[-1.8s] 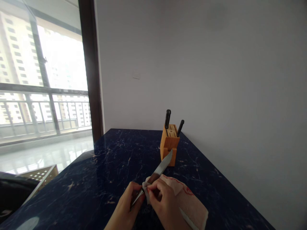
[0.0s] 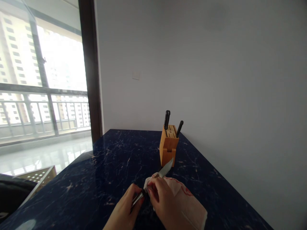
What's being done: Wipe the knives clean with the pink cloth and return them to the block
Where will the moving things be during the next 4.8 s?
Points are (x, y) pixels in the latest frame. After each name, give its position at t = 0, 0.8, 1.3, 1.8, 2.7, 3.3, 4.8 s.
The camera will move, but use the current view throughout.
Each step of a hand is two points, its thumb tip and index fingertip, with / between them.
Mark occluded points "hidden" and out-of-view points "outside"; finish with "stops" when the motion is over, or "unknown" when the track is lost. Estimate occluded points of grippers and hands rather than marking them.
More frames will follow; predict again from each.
large knife with silver and black handle: (153, 180) (152, 180) (152, 189) (153, 188) (153, 183) (155, 182) (131, 181)
pink patterned cloth: (183, 199) (184, 198) (171, 194) (172, 193) (181, 197) (182, 197) (177, 195)
left hand: (143, 197)/(143, 200) (142, 196)/(142, 199) (143, 200)/(144, 202) (145, 200)/(144, 204) (143, 197)/(144, 199) (145, 200)/(146, 200) (139, 185)/(141, 185)
right hand: (153, 187)/(149, 186) (154, 191)/(149, 191) (172, 167)/(172, 166) (174, 166)/(175, 164) (150, 194)/(145, 189) (150, 191)/(146, 186) (145, 201)/(139, 198)

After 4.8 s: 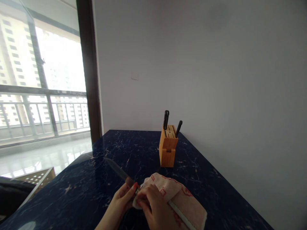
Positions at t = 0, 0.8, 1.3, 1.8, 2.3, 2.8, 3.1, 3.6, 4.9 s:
large knife with silver and black handle: (130, 182) (129, 184) (129, 181) (131, 183) (132, 186) (123, 178) (130, 184) (123, 180) (129, 183)
pink patterned cloth: (176, 196) (176, 195) (178, 197) (176, 196) (178, 197) (179, 196) (178, 196) (179, 196) (165, 203)
left hand: (138, 186)/(140, 186) (141, 188)/(140, 189) (134, 185)/(136, 190) (138, 188)/(141, 191) (140, 193)/(144, 192) (130, 180)/(130, 189) (138, 186)/(137, 194) (129, 179)/(127, 190) (126, 176)/(128, 176)
right hand: (144, 202)/(137, 199) (142, 205)/(143, 195) (146, 198)/(144, 187) (143, 194)/(143, 193) (142, 197)/(142, 193) (141, 197)/(143, 193) (142, 197)/(141, 192) (143, 200)/(141, 191) (150, 187)/(150, 190)

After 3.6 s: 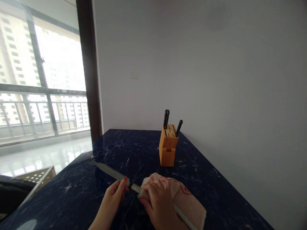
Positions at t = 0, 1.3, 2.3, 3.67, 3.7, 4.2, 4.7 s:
large knife with silver and black handle: (123, 179) (129, 182) (133, 186) (132, 186) (131, 185) (130, 187) (118, 178)
pink patterned cloth: (178, 195) (165, 203) (181, 193) (184, 195) stops
left hand: (129, 178)/(127, 189) (126, 175)/(128, 175) (131, 180)/(133, 179) (129, 179)/(132, 176) (128, 179)/(131, 175) (130, 179)/(131, 179) (117, 172)/(117, 168)
right hand: (143, 199)/(141, 190) (150, 186)/(150, 190) (143, 195)/(145, 191) (145, 193)/(146, 185) (146, 193)/(146, 185) (144, 196)/(145, 186) (149, 187)/(147, 186)

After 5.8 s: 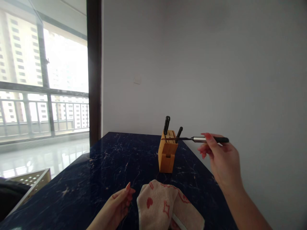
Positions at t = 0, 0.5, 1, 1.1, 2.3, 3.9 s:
large knife with silver and black handle: (188, 139) (187, 133) (177, 131) (175, 139) stops
small black-handled knife: (177, 137) (177, 137) (177, 137) (177, 137) (211, 105) (137, 190)
pink patterned cloth: (166, 204) (166, 204) (166, 204) (166, 204) (166, 204) (180, 196)
left hand: (131, 188)/(134, 190) (133, 187)/(136, 192) (132, 188)/(138, 194) (132, 188)/(138, 194) (136, 189)/(138, 200) (135, 194)/(135, 206)
right hand: (206, 137)/(205, 136) (194, 125)/(202, 131) (169, 122)/(178, 126) (168, 124)/(177, 128) (219, 99)/(218, 99) (158, 192)/(155, 189)

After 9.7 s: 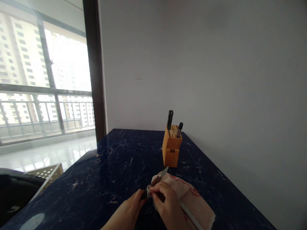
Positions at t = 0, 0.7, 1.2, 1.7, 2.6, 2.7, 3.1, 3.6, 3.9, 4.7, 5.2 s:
pink patterned cloth: (184, 196) (183, 196) (183, 195) (183, 196) (183, 196) (183, 196) (192, 196) (175, 197) (171, 196) (189, 193) (185, 193)
left hand: (143, 201)/(148, 198) (143, 201)/(147, 202) (142, 198)/(147, 194) (141, 199)/(147, 194) (142, 199)/(147, 200) (143, 199)/(148, 201) (143, 199)/(148, 201) (143, 202)/(148, 199) (143, 201)/(148, 200) (143, 200)/(147, 205) (141, 198)/(147, 200)
right hand: (154, 192)/(149, 192) (155, 193)/(151, 194) (154, 192)/(150, 193) (155, 194)/(151, 193) (155, 195)/(149, 195) (154, 193)/(149, 194) (166, 176)/(164, 176) (169, 171)/(169, 172) (169, 173)/(169, 176) (167, 177)/(168, 180) (159, 188)/(157, 190)

